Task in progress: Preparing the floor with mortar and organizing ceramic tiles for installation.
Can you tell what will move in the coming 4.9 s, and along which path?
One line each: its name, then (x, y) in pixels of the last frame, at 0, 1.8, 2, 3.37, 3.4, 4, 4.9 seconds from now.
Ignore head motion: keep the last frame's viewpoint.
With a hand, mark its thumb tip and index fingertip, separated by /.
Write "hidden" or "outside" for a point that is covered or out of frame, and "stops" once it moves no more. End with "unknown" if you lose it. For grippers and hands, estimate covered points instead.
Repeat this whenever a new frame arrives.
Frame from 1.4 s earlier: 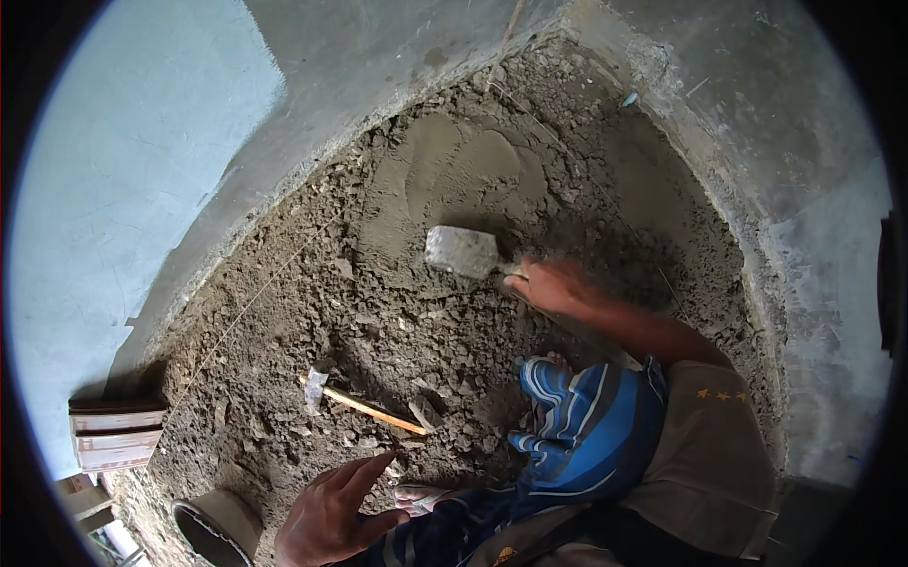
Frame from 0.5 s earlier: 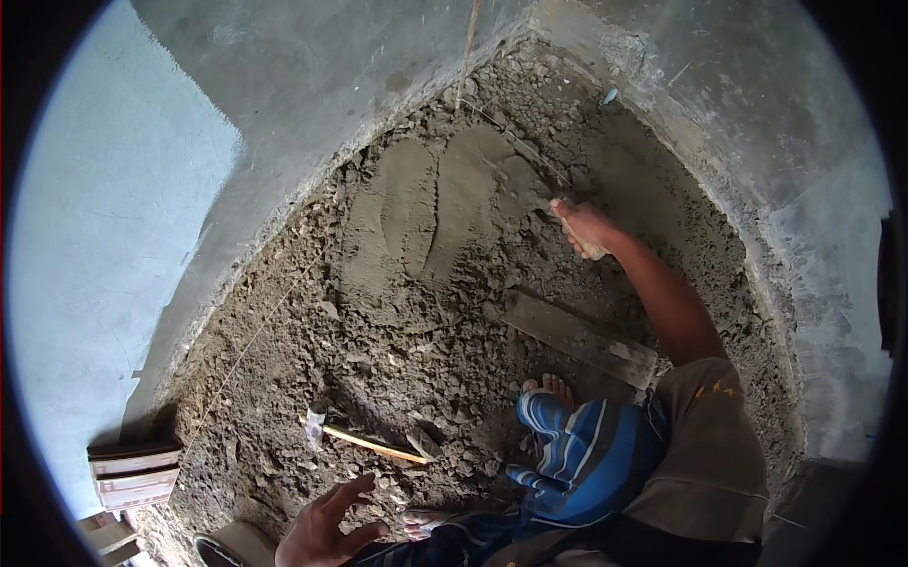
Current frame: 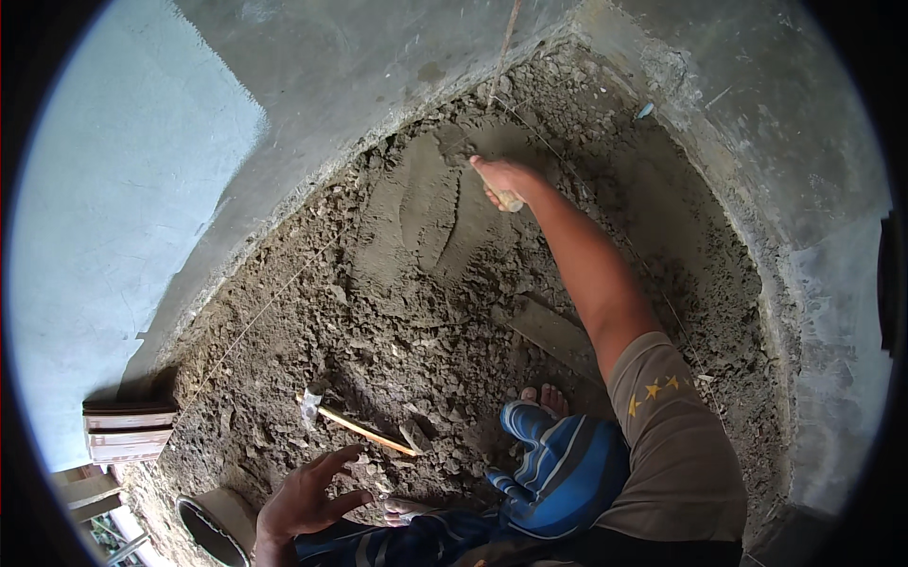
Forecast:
steel trowel with wooden handle: (465, 153) (453, 152) (420, 214) (364, 364) (359, 371) (317, 511) (317, 511)
left hand: (373, 502)/(357, 450) (364, 522)/(347, 474) (380, 528)/(363, 472) (348, 566)/outside (359, 555)/(349, 560) outside unknown
right hand: (472, 160)/(481, 187) (453, 151)/(465, 179) (416, 222)/(441, 238) (396, 377)/(400, 357) (386, 384)/(387, 365) outside/(508, 565) outside

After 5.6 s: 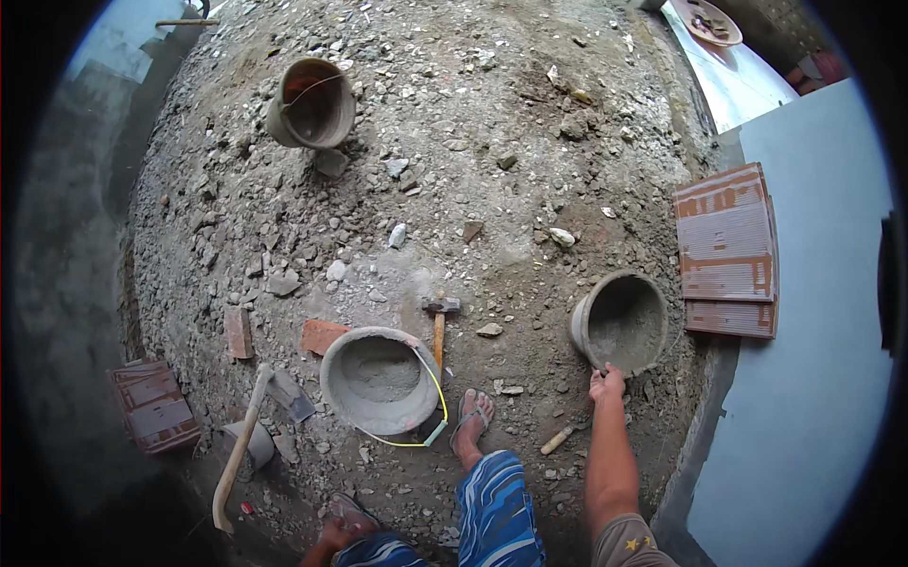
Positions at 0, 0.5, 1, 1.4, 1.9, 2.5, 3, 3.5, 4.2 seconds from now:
brownish-orange plastic bucket: (311, 105) (315, 78) stops
gray cement-stained bucket: (620, 323) (413, 126) (400, 111) stops
cement-coated bucket with orange patches: (247, 448) (247, 448) (246, 450) (238, 455) (239, 445) (253, 361) (248, 355) stops
hoe with wooden handle: (251, 422) (251, 422) (263, 442) (243, 464) (272, 478) (393, 215) (210, 208) (127, 241) (125, 242)
left hand: (361, 530)/(344, 522) (312, 548)/(319, 556) (227, 452)/(217, 448) (226, 455)/(229, 465) (227, 436)/(229, 445) (246, 381)/(243, 398) (219, 353)/(229, 338) (146, 377)/(147, 382) (154, 304)/(159, 309)
right hand: (608, 362)/(606, 366) (429, 315)/(437, 299) (261, 503)/(269, 502) (236, 528)/(241, 532) unknown

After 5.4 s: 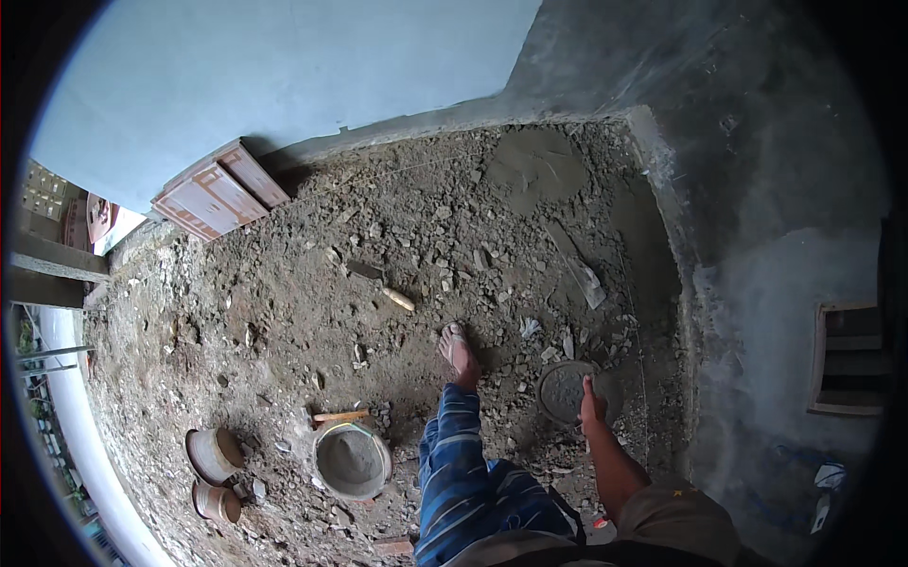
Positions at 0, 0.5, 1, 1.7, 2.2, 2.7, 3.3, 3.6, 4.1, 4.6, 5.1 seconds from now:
steel trowel with wooden handle: (380, 283) (380, 283) (380, 283) (380, 283) (380, 283) (380, 283) (380, 283) (380, 283) (380, 283) (374, 281) (345, 271)
cement-coated bucket with orange patches: (576, 394) (487, 288) (443, 192) (470, 183) (380, 165) (379, 176) (378, 196) (392, 222) (321, 299) (276, 452) hidden
left hand: (396, 525)/(398, 526) (428, 329)/(428, 340) (406, 190)/(392, 191) (437, 182)/(430, 171) (314, 154)/(303, 136) (310, 185)/(312, 167) (332, 216)/(328, 194) (347, 221)/(354, 216) (340, 337)/(326, 307) (397, 300)/(384, 314) (355, 295)/(357, 300)
right hand: (588, 376)/(583, 403) (605, 236)/(598, 262) (467, 178)/(469, 192) (502, 195)/(510, 199) (435, 169)/(427, 173) (429, 198)/(424, 196) (428, 213)/(418, 211) (433, 215)/(428, 219) (395, 314)/(354, 292) (533, 245)/(535, 230) (558, 249)/(569, 239)

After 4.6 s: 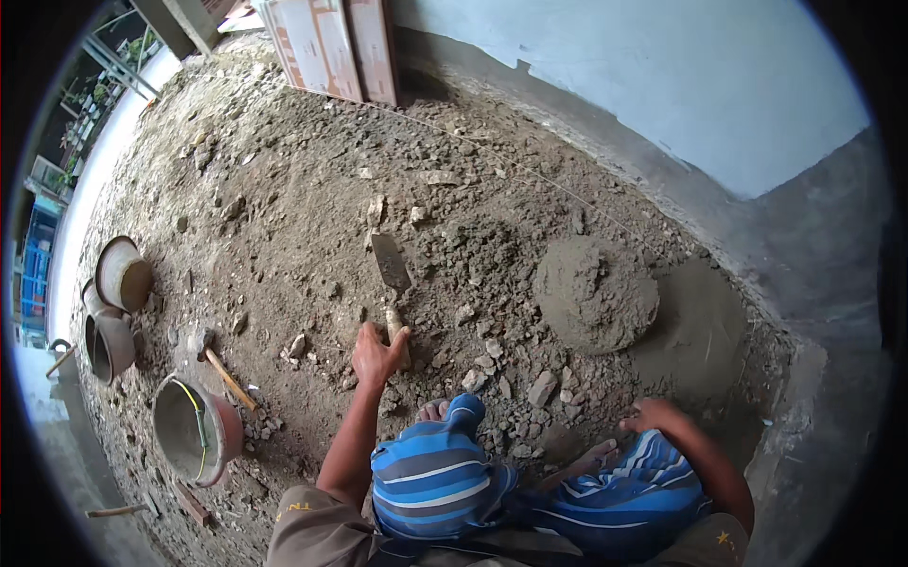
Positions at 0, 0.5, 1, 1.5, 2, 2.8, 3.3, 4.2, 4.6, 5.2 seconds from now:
steel trowel with wooden handle: (393, 286) (368, 240) (373, 263) (388, 274) (447, 232) (652, 340) (614, 346) (640, 360) (671, 407) (699, 304)
long wooden plastering float: hidden (659, 443) (659, 443) (646, 418) (647, 414) (640, 451) stops
left hand: (401, 334)/(374, 332) (355, 280)/(353, 287) (368, 296)/(364, 302) (385, 306)/(376, 313) (415, 294)/(401, 282) (613, 412)/(625, 391) (533, 376)/(511, 319) (515, 461)/(521, 406) (492, 459)/(511, 410) (537, 457)/(564, 407)
right hand: (619, 424)/(635, 405) (633, 446)/(653, 443) (618, 492)/(623, 501) (662, 444)/(670, 431) (653, 435)/(664, 417) (621, 383)/(616, 376) (594, 369)/(596, 366) (638, 391)/(641, 382) (661, 451)/(667, 441) (695, 341)/(700, 338)

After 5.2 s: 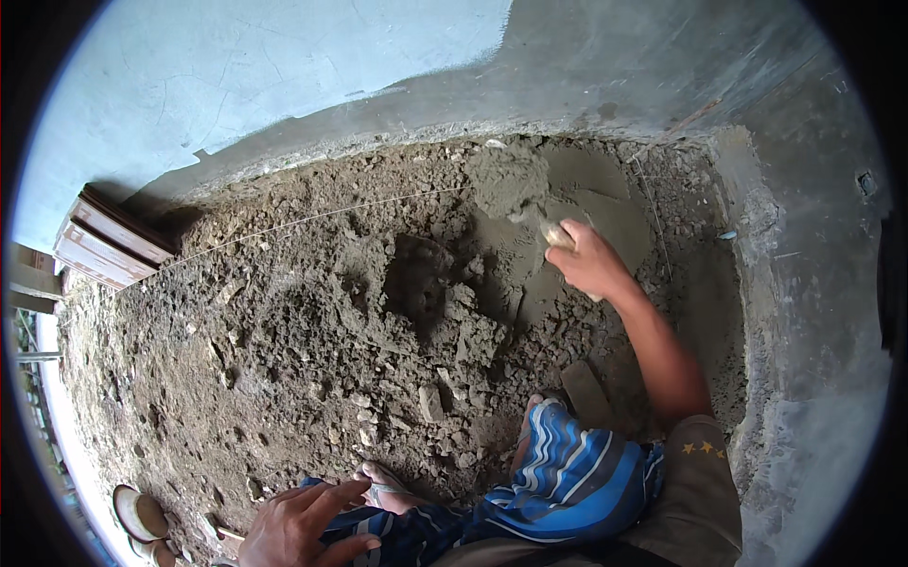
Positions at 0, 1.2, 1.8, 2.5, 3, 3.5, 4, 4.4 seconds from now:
steel trowel with wooden handle: (528, 207) (561, 166) (523, 169) (524, 363) (455, 176) (384, 158) (516, 163) (448, 232)
left hand: (361, 535)/(356, 481) (350, 521)/(342, 466) (336, 537)/(319, 480) (350, 548)/(341, 488) (361, 553)/(349, 493) (354, 544)/(330, 489) (377, 534)/(369, 473) (362, 528)/(362, 474)
right hand: (552, 251)/(561, 238) (569, 170)/(590, 187) (534, 176)/(566, 185) (532, 369)/(551, 362) (498, 193)/(522, 192) (416, 155)/(446, 154) (533, 167)/(561, 177) (510, 250)/(535, 245)

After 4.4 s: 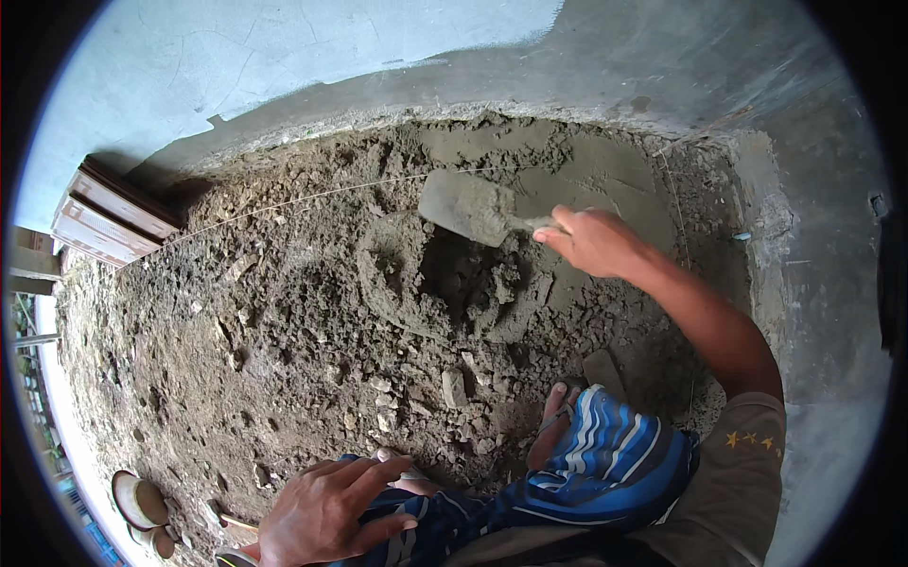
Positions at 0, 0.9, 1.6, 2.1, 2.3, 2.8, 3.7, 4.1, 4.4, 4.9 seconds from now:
steel trowel with wooden handle: (485, 213) (500, 246) (428, 198) (517, 210) (530, 241) (479, 203) (501, 215) (500, 159) stops
left hand: (404, 527)/(404, 470) (395, 564)/(390, 503) outside/(413, 511) outside/(388, 524) outside/(400, 522) (419, 536)/(432, 473) (406, 508)/(405, 443) (420, 546)/(429, 485) (427, 519)/(426, 454) (441, 528)/(439, 461)
right hand: (549, 235)/(572, 232) (531, 261)/(559, 260) (448, 215)/(468, 209) (532, 220)/(559, 239) (554, 274)/(580, 278) (503, 229)/(527, 220) (526, 229)/(545, 236) (509, 183)/(517, 210) (514, 168)/(529, 168) (508, 172)/(517, 191)

